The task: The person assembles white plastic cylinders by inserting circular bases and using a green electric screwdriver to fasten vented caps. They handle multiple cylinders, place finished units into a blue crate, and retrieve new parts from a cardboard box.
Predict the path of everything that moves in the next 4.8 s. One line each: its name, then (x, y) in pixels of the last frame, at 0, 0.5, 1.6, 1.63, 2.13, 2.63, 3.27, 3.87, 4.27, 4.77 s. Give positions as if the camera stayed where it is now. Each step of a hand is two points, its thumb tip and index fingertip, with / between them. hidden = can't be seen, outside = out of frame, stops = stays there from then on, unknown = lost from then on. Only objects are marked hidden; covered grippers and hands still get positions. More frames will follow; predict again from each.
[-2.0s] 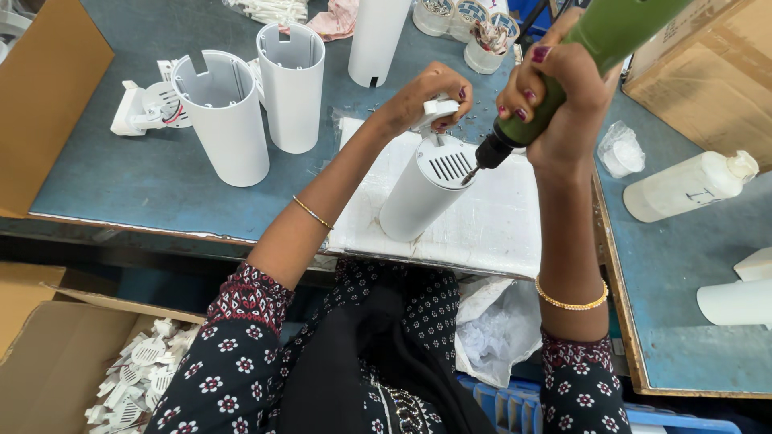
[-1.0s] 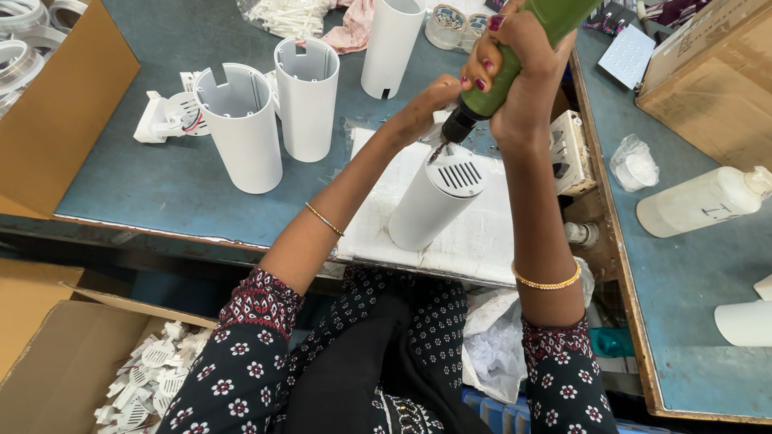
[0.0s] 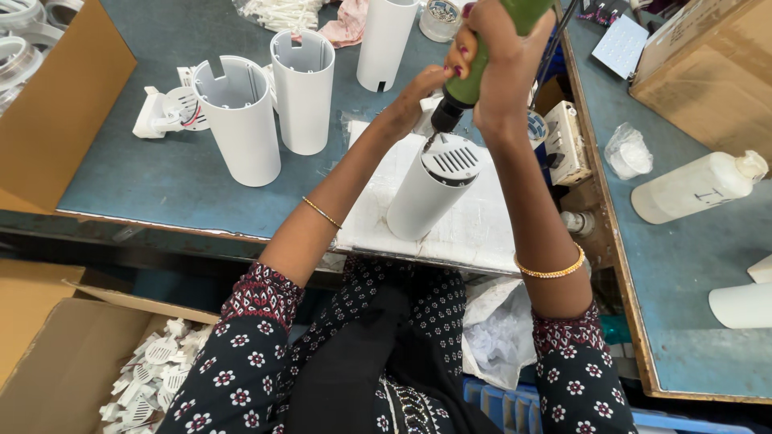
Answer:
green electric screwdriver: (480, 58) (484, 47) (650, 74) (651, 76) (494, 123) stops
white vented cap with wired adapter: (446, 147) (450, 137) (432, 49) (431, 47) (421, 103) (348, 126) hidden hidden hidden hidden
left hand: (449, 64)/(469, 73) (447, 63)/(463, 77) outside/(442, 24) outside/(439, 21) (396, 81)/(417, 85) (356, 73)/(374, 95) unknown
right hand: (477, 9)/(479, 17) (477, 2)/(482, 12) (637, 63)/(628, 68) (629, 76)/(622, 78) (501, 203)/(510, 199) (509, 194)/(512, 190) (503, 191)/(506, 187) (490, 189)/(492, 187) stops

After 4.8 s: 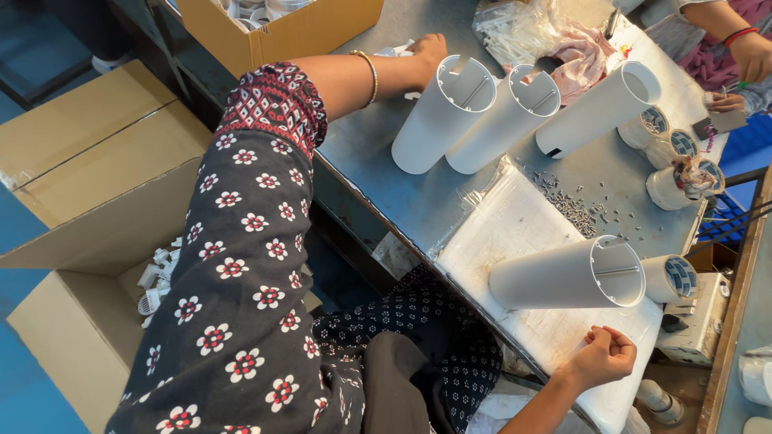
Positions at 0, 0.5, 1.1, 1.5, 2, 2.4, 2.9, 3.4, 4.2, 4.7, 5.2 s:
white vented cap with wired adapter: (396, 54) (414, 74) (393, 114) (393, 114) (393, 108) (393, 109) (387, 106) (403, 82) (389, 95) (383, 71) hidden
left hand: (429, 93)/(441, 58) (446, 70)/(439, 59) (451, 78)/(443, 19) (412, 96)/(452, 53) (378, 118)/(408, 80) (373, 115)/(402, 114) (369, 100)/(437, 69) (386, 86)/(435, 72) (373, 113)/(407, 72) (381, 82)/(382, 40) unknown

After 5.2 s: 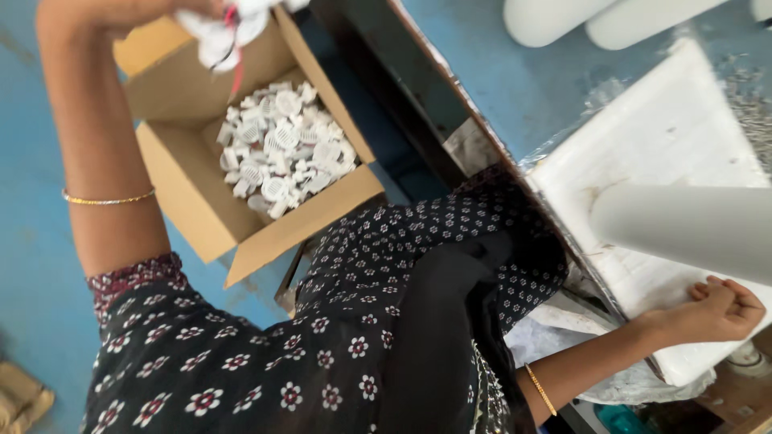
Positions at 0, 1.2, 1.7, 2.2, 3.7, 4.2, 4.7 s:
right hand: (722, 295)/(728, 288) (723, 277)/(723, 292) (714, 301)/(722, 304) (715, 303)/(725, 303) (705, 311)/(704, 305) (700, 309)/(697, 302) (693, 306)/(691, 300)

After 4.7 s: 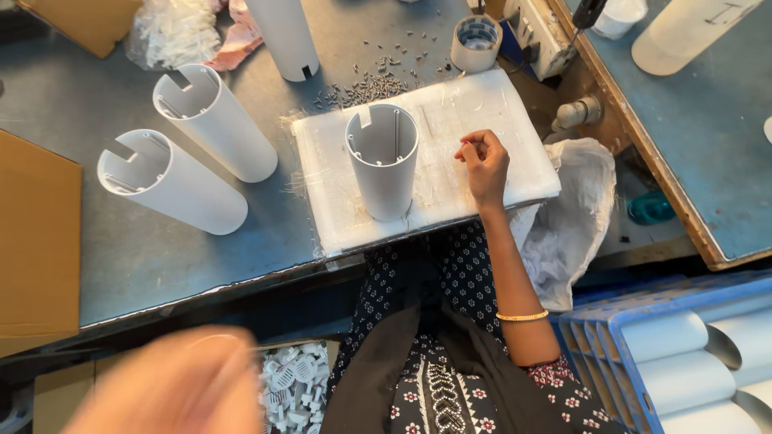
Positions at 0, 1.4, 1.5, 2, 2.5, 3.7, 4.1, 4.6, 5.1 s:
white notched plastic cylinder: (384, 162) (367, 261) (371, 255) (394, 264) (403, 180) (387, 174) (390, 163) (363, 184) (397, 194)
white plastic ring base: hidden hidden hidden hidden (404, 180) (367, 172) (371, 164) (333, 194) hidden
right hand: (467, 143)/(463, 142) (418, 244)/(407, 238) (438, 236)/(434, 219) (441, 255)/(423, 251) (425, 185)/(427, 160) (378, 150)/(403, 167) (396, 160)/(425, 129) (389, 181)/(385, 187) (429, 203)/(408, 193)

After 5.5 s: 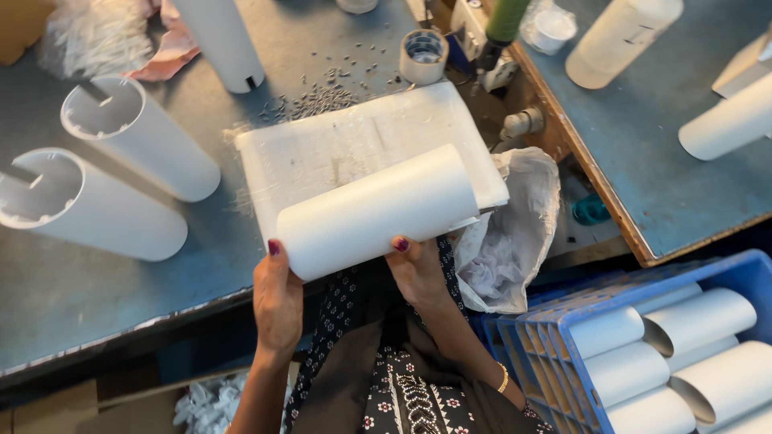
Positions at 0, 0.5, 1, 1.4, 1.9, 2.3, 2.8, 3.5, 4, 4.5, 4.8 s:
white notched plastic cylinder: (376, 213) (357, 296) (340, 257) (337, 256) (339, 255) (342, 263) (343, 258) (371, 269) (383, 255) (388, 256) (378, 257)
left hand: (265, 244)/(312, 232) (257, 229)/(289, 225) (246, 244)/(281, 249) (256, 259)/(288, 257) (251, 253)/(286, 252) (262, 244)/(288, 242) (263, 248)/(285, 245) (295, 232)/(321, 233) (299, 231)/(329, 233) (303, 235)/(332, 232) (306, 246)/(331, 249)
right hand: (399, 243)/(396, 216) (380, 314)/(388, 250) (399, 289)/(395, 242) (405, 249)/(384, 243) (434, 255)/(405, 228) (412, 306)/(404, 265) (405, 297)/(422, 232) (423, 305)/(441, 234) (429, 293)/(447, 238) (430, 292)/(445, 238) (438, 261)/(407, 261)

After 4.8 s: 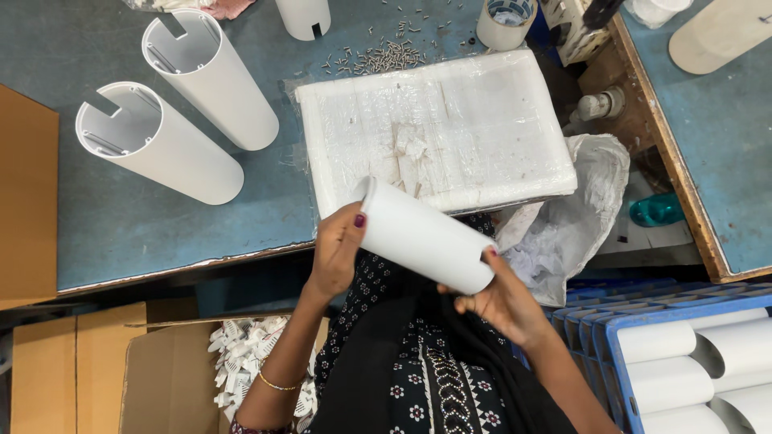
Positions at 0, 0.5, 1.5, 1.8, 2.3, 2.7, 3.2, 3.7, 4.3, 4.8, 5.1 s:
white notched plastic cylinder: (426, 237) (431, 248) (394, 246) (400, 247) (689, 231) outside outside (731, 331) outside stops
white notched plastic cylinder: (159, 145) (159, 145) (159, 145) (159, 145) (159, 145) (159, 145) (159, 145) (159, 145) (180, 167) (221, 203) (374, 212)
white plastic ring base: (363, 205) (371, 203) (360, 187) (354, 192) (257, 193) (257, 189) (270, 188) (273, 151) (268, 160) stops
left hand: (357, 217)/(378, 222) (365, 211)/(389, 218) (356, 190)/(382, 201) (342, 194)/(362, 217) (222, 190)/(248, 204) (235, 190)/(257, 208) (254, 185)/(272, 196) (288, 170)/(287, 170) (170, 174)/(122, 173) (197, 214)/(211, 185) (323, 231)/(290, 189)
right hand: (489, 251)/(453, 245) (498, 256)/(465, 242) (460, 289)/(492, 230) (486, 270)/(463, 240) (690, 303)/(644, 265) outside outside (733, 295)/outside (610, 236)/(649, 225) (475, 239)/(464, 230) (427, 260)/(401, 259)

